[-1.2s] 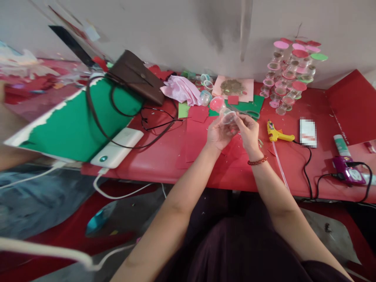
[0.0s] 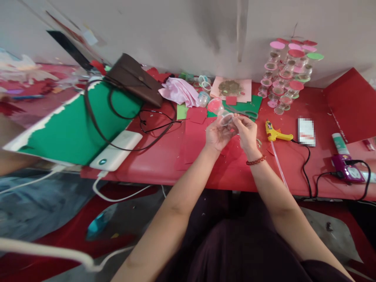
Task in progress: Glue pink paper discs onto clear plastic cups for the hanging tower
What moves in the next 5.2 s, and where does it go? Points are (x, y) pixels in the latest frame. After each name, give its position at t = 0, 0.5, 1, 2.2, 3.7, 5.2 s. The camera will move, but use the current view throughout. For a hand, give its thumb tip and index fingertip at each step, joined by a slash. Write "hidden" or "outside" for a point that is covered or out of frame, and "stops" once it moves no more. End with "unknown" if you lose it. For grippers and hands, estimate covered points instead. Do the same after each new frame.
joined clear plastic cups with pink disc: (222, 114) (229, 115) (224, 118) (220, 116) stops
left hand: (221, 115)/(229, 115) (226, 117)/(231, 117) (230, 116)/(228, 120) stops
right hand: (233, 116)/(233, 119) (236, 121)/(233, 121) (233, 124)/(229, 124) (233, 122)/(228, 120) stops

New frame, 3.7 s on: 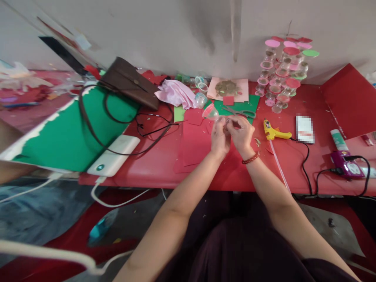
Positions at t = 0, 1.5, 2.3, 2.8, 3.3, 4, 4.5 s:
left hand: (224, 115)/(224, 120) (225, 114)/(224, 118) (215, 113)/(220, 116) (215, 114)/(221, 110) (207, 111)/(214, 111) (213, 111)/(222, 116) (219, 113)/(224, 116)
right hand: (230, 122)/(226, 121) (231, 121)/(225, 119) (229, 118)/(225, 116) (231, 116)/(228, 117) (239, 112)/(234, 116) (228, 119)/(224, 114) (227, 121)/(222, 121)

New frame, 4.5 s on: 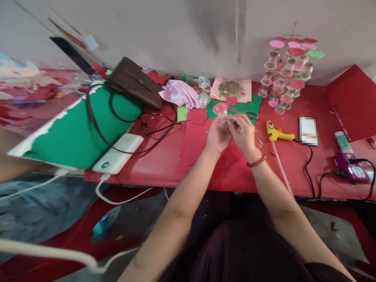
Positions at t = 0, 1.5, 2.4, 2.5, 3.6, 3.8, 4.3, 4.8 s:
left hand: (222, 113)/(227, 116) (227, 114)/(227, 123) (229, 115)/(225, 126) (228, 117)/(226, 125) (226, 118)/(223, 128) (225, 117)/(224, 127) (223, 115)/(225, 125) (220, 113)/(224, 122)
right hand: (230, 122)/(225, 121) (230, 125)/(225, 123) (228, 125)/(228, 127) (228, 125)/(228, 127) (230, 126)/(226, 125) (229, 126)/(226, 124) (232, 123)/(228, 122) (240, 121)/(234, 122)

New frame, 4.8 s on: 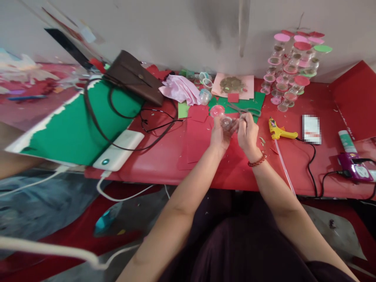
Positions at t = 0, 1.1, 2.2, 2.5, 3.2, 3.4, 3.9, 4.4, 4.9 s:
left hand: (222, 110)/(226, 120) (218, 107)/(223, 117) (229, 112)/(230, 122) (227, 112)/(230, 121) (231, 113)/(230, 122) (228, 111)/(230, 118) (230, 112)/(229, 123) (229, 113)/(230, 121) (227, 111)/(226, 120)
right hand: (242, 119)/(236, 119) (242, 115)/(237, 115) (235, 121)/(230, 122) (232, 122)/(227, 118) (236, 123)/(231, 122) (236, 121)/(229, 119) (234, 123)/(229, 121) (236, 121)/(231, 121) (231, 121)/(227, 120)

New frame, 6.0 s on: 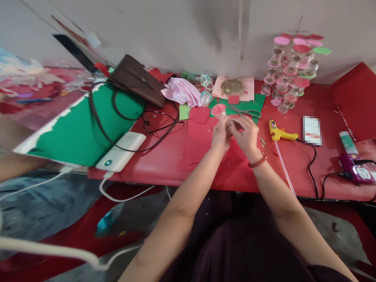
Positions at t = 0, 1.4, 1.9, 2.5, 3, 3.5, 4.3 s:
left hand: (228, 113)/(229, 121) (224, 112)/(227, 120) (227, 110)/(232, 120) (228, 113)/(229, 121) (229, 114)/(230, 121) (229, 114)/(232, 120) (216, 107)/(224, 115)
right hand: (233, 123)/(228, 122) (242, 116)/(237, 121) (232, 121)/(230, 120) (237, 120)/(232, 121) (237, 119)/(235, 121) (241, 115)/(241, 120) (244, 115)/(241, 118)

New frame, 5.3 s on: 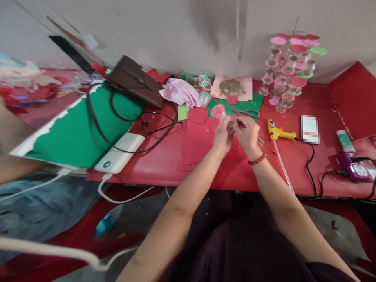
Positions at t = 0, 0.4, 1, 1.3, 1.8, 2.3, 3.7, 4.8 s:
left hand: (229, 113)/(229, 120) (229, 113)/(228, 120) (227, 113)/(226, 119) (229, 115)/(229, 121) (227, 113)/(228, 119) (229, 115)/(228, 122) (218, 110)/(226, 119) (223, 109)/(234, 111)
right hand: (235, 122)/(231, 122) (232, 122)/(228, 122) (232, 120)/(227, 119) (233, 123)/(228, 122) (232, 121)/(227, 120) (233, 123)/(229, 123) (241, 116)/(238, 118) (234, 115)/(233, 121)

